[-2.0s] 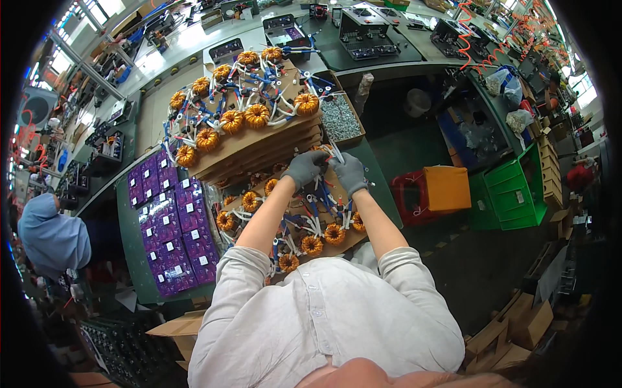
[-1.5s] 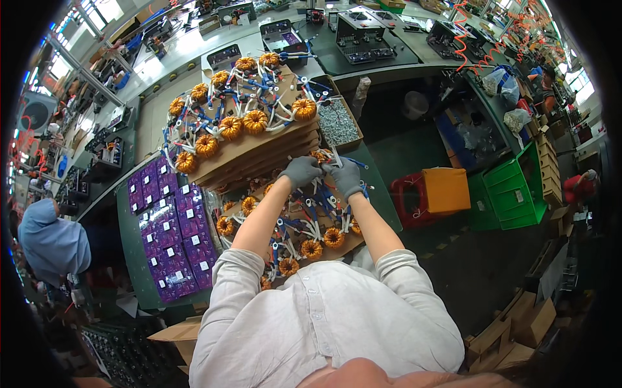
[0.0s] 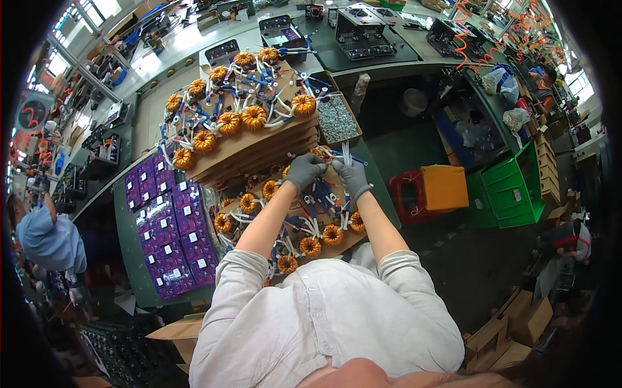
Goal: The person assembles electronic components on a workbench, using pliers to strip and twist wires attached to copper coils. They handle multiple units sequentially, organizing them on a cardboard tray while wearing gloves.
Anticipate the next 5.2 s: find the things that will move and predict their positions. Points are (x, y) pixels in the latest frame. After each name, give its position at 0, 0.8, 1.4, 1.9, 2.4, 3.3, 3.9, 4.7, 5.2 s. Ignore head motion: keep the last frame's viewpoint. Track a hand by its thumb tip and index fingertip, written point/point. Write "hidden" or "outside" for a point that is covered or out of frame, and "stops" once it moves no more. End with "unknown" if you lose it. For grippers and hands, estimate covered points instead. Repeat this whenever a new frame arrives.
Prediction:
bunch of white cable ties: (347, 154) (343, 157) (386, 152) (387, 206) (382, 208) (399, 196) (333, 96) (331, 97) (299, 171)
cardboard tray of copper coils: (292, 215) (292, 215) (292, 215) (292, 215) (294, 221) (264, 188) (241, 98) (226, 98) (227, 99)
left hand: (325, 166)/(322, 167) (329, 168)/(324, 162) (333, 190)/(327, 174) (200, 220)/(202, 220) (219, 209)/(224, 208) (173, 162)/(181, 157) (170, 92)/(175, 94) (166, 145)/(159, 147) (226, 174)/(230, 166)
right hand: (332, 162)/(332, 163) (333, 162)/(333, 160) (373, 155)/(367, 158) (380, 209)/(380, 211) (374, 214)/(376, 211) (380, 204)/(376, 196) (322, 105)/(322, 100) (319, 105)/(321, 98) (292, 183)/(290, 183)

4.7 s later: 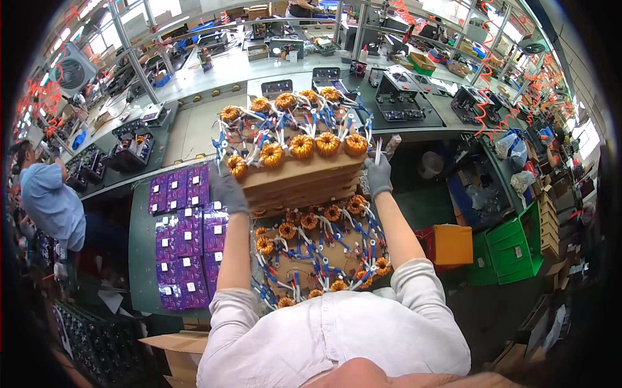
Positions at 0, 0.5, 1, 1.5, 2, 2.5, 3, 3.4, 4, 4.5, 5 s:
bunch of white cable ties: (378, 153) (349, 212) (370, 247) (396, 241) (409, 227) (398, 221) (385, 223) (382, 231) (381, 231) (387, 226) (388, 226)
left hand: (225, 159)/(213, 159) (287, 201)/(290, 195) (354, 233)/(357, 233) (377, 241)/(380, 242) (383, 250)/(370, 241) (387, 249)/(377, 246) (388, 249)/(378, 246) (385, 251)/(376, 245) (387, 253)/(386, 253) (385, 247)/(383, 246) (384, 246)/(381, 247)
right hand: (367, 159)/(369, 153) (342, 221)/(338, 221) (367, 256)/(363, 259) (395, 247)/(394, 255) (403, 236)/(399, 235) (395, 235)/(395, 234) (388, 236)/(387, 235) (384, 244)/(381, 241) (378, 246)/(376, 241) (381, 237)/(381, 239) (383, 238)/(383, 239)

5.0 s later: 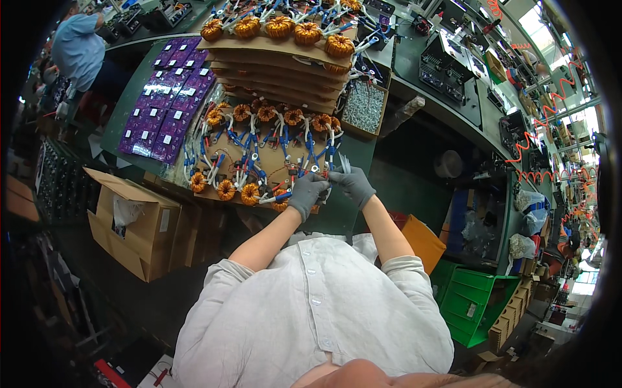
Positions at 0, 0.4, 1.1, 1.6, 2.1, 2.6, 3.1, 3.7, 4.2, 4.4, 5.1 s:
bunch of white cable ties: (345, 165) (344, 167) (320, 165) (318, 162) (314, 161) (312, 164) (306, 165) (315, 160) (313, 161) (310, 164) (277, 138)
left hand: (328, 182)/(326, 183) (330, 181)/(322, 172) (302, 182)/(293, 167) (305, 183)/(295, 175) (303, 183)/(293, 177) (303, 183)/(295, 175) (296, 186)/(290, 185) (299, 180)/(298, 179) (301, 176)/(294, 174) (305, 176)/(298, 170) (272, 194)/(270, 183)
right hand: (332, 173)/(332, 175) (330, 175)/(330, 175) (312, 175)/(312, 174) (312, 177)/(313, 174) (309, 177)/(311, 175) (307, 176)/(309, 173) (297, 178)/(304, 174) (302, 167)/(304, 171) (302, 171)/(304, 171) (300, 172)/(301, 171) (279, 150)/(283, 149)

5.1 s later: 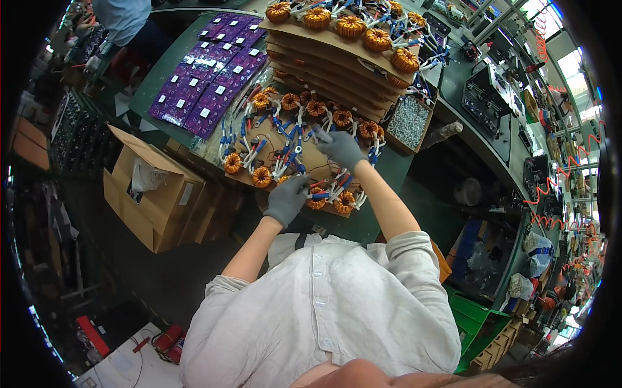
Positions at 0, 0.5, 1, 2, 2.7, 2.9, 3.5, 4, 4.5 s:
bunch of white cable ties: (322, 135) (362, 164) (339, 177) (330, 173) (329, 176) (329, 175) (334, 167) (337, 167) (331, 151)
copper coil with wires: (284, 182) (285, 183) (318, 198) stops
copper coil with wires: (261, 177) (261, 177) (261, 177) (261, 177) (261, 177) (261, 177) (261, 177) (261, 177) (289, 186)
left hand: (307, 190)/(306, 178) (304, 195)/(304, 184) (306, 185)/(306, 174) (312, 187)/(314, 180) (309, 185)/(308, 188) (311, 185)/(313, 188) (311, 182)/(310, 182) (317, 183)/(312, 175) (287, 164)/(284, 150)
right hand: (322, 147)/(325, 147) (352, 170)/(350, 168) (334, 183)/(334, 178) (322, 178)/(328, 178) (314, 181)/(321, 180) (315, 178)/(319, 180) (322, 172)/(321, 176) (319, 174)/(320, 174) (325, 156)/(322, 160)

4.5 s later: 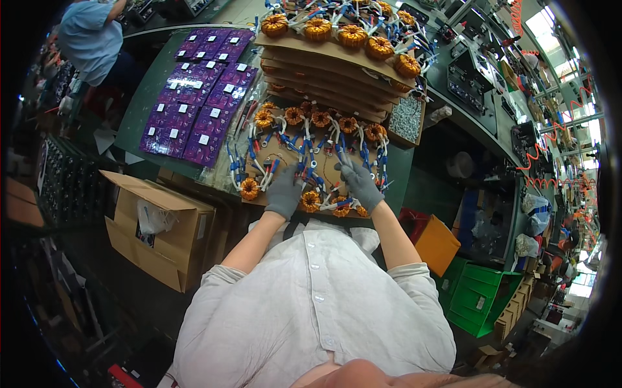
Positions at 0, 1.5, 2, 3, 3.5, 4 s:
bunch of white cable ties: (346, 160) (315, 159) (315, 165) (312, 160) (320, 160) (323, 157)
left hand: (303, 179)/(296, 165) (304, 184)/(297, 172) (301, 186)/(301, 177) stops
right hand: (341, 167)/(337, 170) (311, 175)/(313, 171) (311, 178)/(312, 175) (306, 169)/(309, 176) (308, 169)/(310, 172) (309, 168)/(311, 170)

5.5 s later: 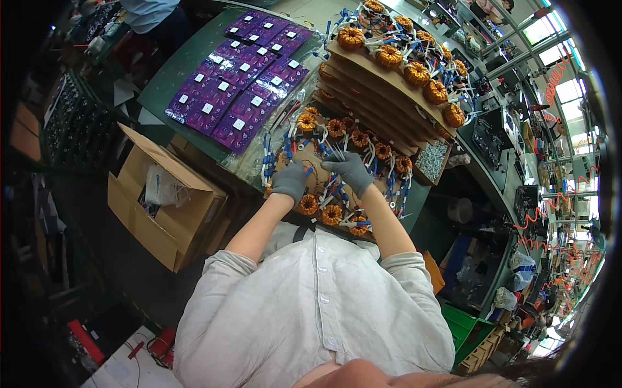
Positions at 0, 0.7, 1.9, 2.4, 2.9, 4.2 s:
bunch of white cable ties: (338, 154) (337, 165) (324, 155) (320, 161) (315, 159) (324, 149)
right hand: (323, 163)/(324, 161) (327, 170)/(327, 172) (317, 168)/(320, 167) (306, 170)/(309, 169) (305, 169)/(310, 168) (312, 160)/(314, 160)

